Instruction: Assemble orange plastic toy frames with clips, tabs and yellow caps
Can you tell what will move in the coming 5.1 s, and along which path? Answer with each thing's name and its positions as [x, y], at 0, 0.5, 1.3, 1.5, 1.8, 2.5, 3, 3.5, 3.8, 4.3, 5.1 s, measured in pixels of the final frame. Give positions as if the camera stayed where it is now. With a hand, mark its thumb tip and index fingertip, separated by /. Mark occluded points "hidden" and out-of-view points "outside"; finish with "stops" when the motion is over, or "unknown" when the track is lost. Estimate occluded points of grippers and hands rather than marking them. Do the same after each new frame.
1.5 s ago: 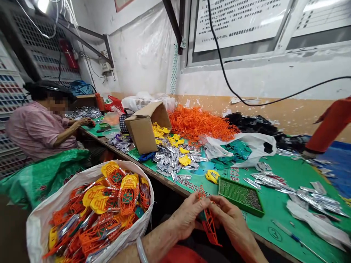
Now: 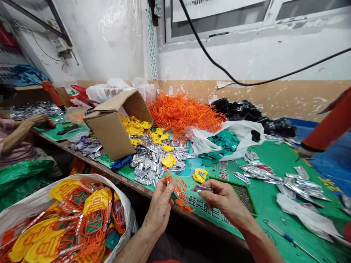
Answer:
orange plastic toy frame: [179, 194] [186, 194] [172, 194] [169, 193] [172, 195] [182, 201] [181, 199] [177, 198] [179, 199] [181, 200] [162, 196]
silver clip: [202, 188] [204, 189] [188, 184] [185, 183] stops
silver clip: hidden hidden hidden hidden hidden hidden [205, 181] [197, 194] [193, 203] [193, 204] [195, 193]
left hand: [176, 179]/[176, 176] [185, 178]/[184, 177] [168, 178]/[169, 179] [167, 181]/[169, 177] [169, 182]/[171, 179] [180, 185]/[180, 185] [176, 181]/[180, 183] [174, 180]/[177, 179] [177, 183]/[177, 179] [181, 186]/[180, 181] [158, 179]/[161, 180]
right hand: [198, 192]/[199, 194] [195, 193]/[201, 196] [183, 190]/[185, 193] [182, 191]/[183, 187] [211, 170]/[213, 166] [225, 170]/[227, 168] [194, 187]/[202, 184] [193, 193]/[191, 189] [190, 204]/[197, 195] [190, 205]/[195, 195] [193, 184]/[198, 184]

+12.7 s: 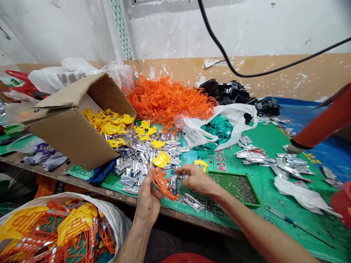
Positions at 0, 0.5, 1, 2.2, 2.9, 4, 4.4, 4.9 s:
orange plastic toy frame: [161, 183] [177, 182] [169, 181] [179, 200] [182, 195] [200, 195] [206, 203] [208, 205]
silver clip: hidden hidden hidden [182, 187] [197, 194] [200, 209] [204, 222] [206, 226]
left hand: [153, 170]/[159, 171] [168, 166]/[177, 170] [161, 165]/[169, 167] [181, 187]/[181, 182] [176, 192]/[169, 176] [199, 213]/[204, 206] [203, 223]/[208, 221] [204, 225]/[214, 221]
right hand: [185, 185]/[174, 176] [194, 186]/[181, 180] [188, 202]/[188, 199] [187, 188]/[182, 190] [196, 198]/[197, 191] [211, 210]/[208, 210] [217, 221]/[214, 220] [220, 224]/[216, 224]

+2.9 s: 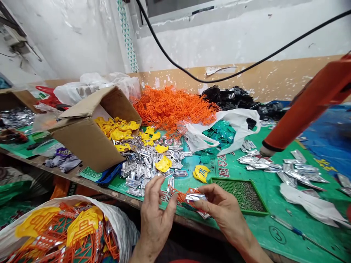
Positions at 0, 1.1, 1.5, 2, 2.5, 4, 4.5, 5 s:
orange plastic toy frame: [181, 197] [197, 197] [203, 206] [205, 207] [204, 206] [204, 224] [205, 244] [206, 243]
silver clip: [195, 197] [197, 211] [201, 224] [202, 228] hidden [206, 244] [205, 236] [204, 230]
left hand: [175, 194]/[169, 179] [197, 215]/[201, 209] [200, 225]/[205, 223] [202, 228]/[210, 223] [193, 222]/[206, 218] [203, 244]/[217, 255] [211, 247]/outside [204, 238]/[211, 234]
right hand: [193, 201]/[196, 194] [207, 212]/[204, 212] [213, 224]/[209, 221] [216, 226]/[212, 226] [217, 224]/[210, 221] [208, 245]/[209, 247] [204, 237]/[209, 239] [320, 122]/[331, 105]

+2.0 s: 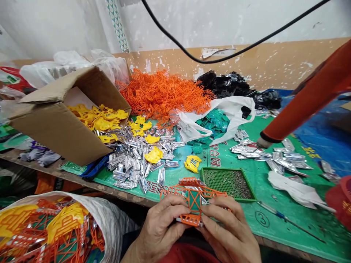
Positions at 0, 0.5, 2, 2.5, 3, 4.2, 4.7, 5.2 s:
orange plastic toy frame: [193, 200] [192, 198] [191, 217] [192, 236] [193, 234] [198, 225] [198, 224] [202, 225]
orange electric screwdriver: [310, 99] [310, 99] [310, 99] [310, 99] [310, 99] [268, 147] [267, 148] [302, 138]
silver clip: [189, 221] hidden [193, 236] [192, 228] [192, 222] [196, 218] [197, 217] [200, 216]
left hand: [189, 220]/[198, 216] [181, 215]/[194, 211] [190, 237]/[203, 247] [198, 239]/[204, 255] [192, 230]/[199, 225] [195, 225]/[203, 228] [197, 226]/[206, 232] [201, 226]/[212, 232]
right hand: [203, 219]/[199, 220] [205, 216]/[198, 214] [194, 238]/[196, 239] [191, 230]/[197, 230] [319, 108]/[333, 89] [229, 152]/[236, 137] [228, 154]/[233, 146] [244, 149]/[251, 135]

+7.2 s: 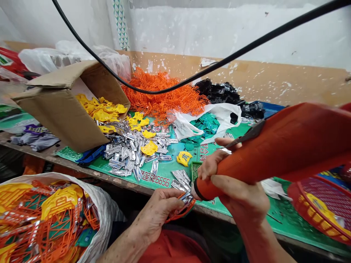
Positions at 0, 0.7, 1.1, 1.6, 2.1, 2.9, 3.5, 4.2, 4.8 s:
orange plastic toy frame: [183, 206] [167, 184] [166, 184] [166, 182] [167, 183] [170, 186] [170, 186] [165, 179] [160, 171]
orange electric screwdriver: [271, 150] [247, 144] [240, 144] [238, 143] [241, 141] [223, 133] [218, 130] [212, 137] [248, 131]
left hand: [189, 204]/[195, 205] [172, 179]/[168, 178] [170, 176]/[164, 178] [170, 174]/[165, 176] [169, 173]/[164, 178] [171, 178]/[167, 180] [172, 178]/[168, 180] unknown
right hand: [209, 174]/[215, 142] [215, 150]/[221, 146] [211, 151]/[215, 149] [208, 152]/[211, 149] [212, 148]/[215, 148] [186, 154]/[191, 142] [176, 156]/[182, 136] [167, 170]/[172, 166] [217, 139]/[228, 117]

